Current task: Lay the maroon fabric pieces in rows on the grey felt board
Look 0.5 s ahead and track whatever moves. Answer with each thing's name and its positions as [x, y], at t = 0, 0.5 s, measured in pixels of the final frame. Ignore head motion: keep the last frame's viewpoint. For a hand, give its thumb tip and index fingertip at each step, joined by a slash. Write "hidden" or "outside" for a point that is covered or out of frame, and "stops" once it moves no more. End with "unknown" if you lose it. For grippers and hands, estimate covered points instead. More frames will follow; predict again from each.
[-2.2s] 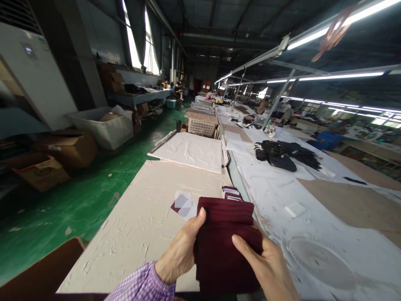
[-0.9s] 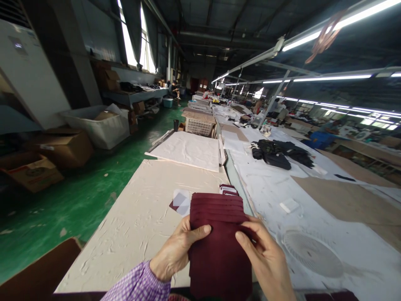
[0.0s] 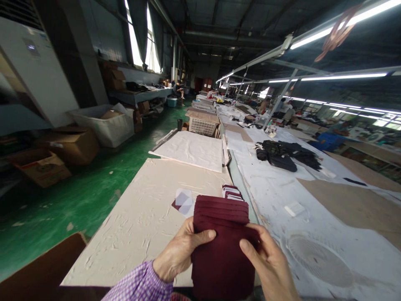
right hand: [242, 238]/[241, 226] [236, 232]/[236, 229]

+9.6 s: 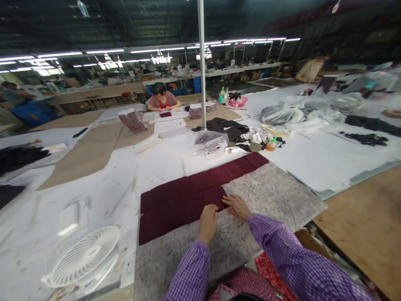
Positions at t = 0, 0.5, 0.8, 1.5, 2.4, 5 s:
left hand: [214, 214]/[216, 211] [225, 209]/[224, 207] [225, 209]/[223, 207] [228, 209]/[228, 207] [223, 201]/[221, 202] [220, 201]/[219, 203]
right hand: [225, 208]/[224, 201] [233, 202]/[232, 200] [232, 202]/[231, 200] [233, 199]/[232, 199] [232, 197]/[232, 196] unknown

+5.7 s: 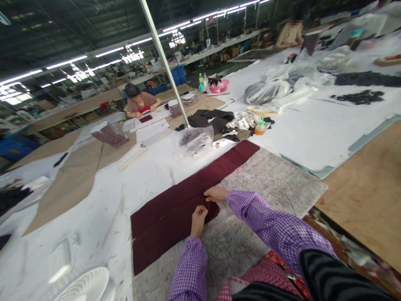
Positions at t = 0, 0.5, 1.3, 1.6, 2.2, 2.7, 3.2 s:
right hand: [204, 200]/[205, 199] [215, 207]/[214, 202] [217, 214]/[216, 210] [218, 215]/[218, 219] [213, 205]/[213, 209] [214, 208]/[216, 211] [218, 205]/[219, 210]

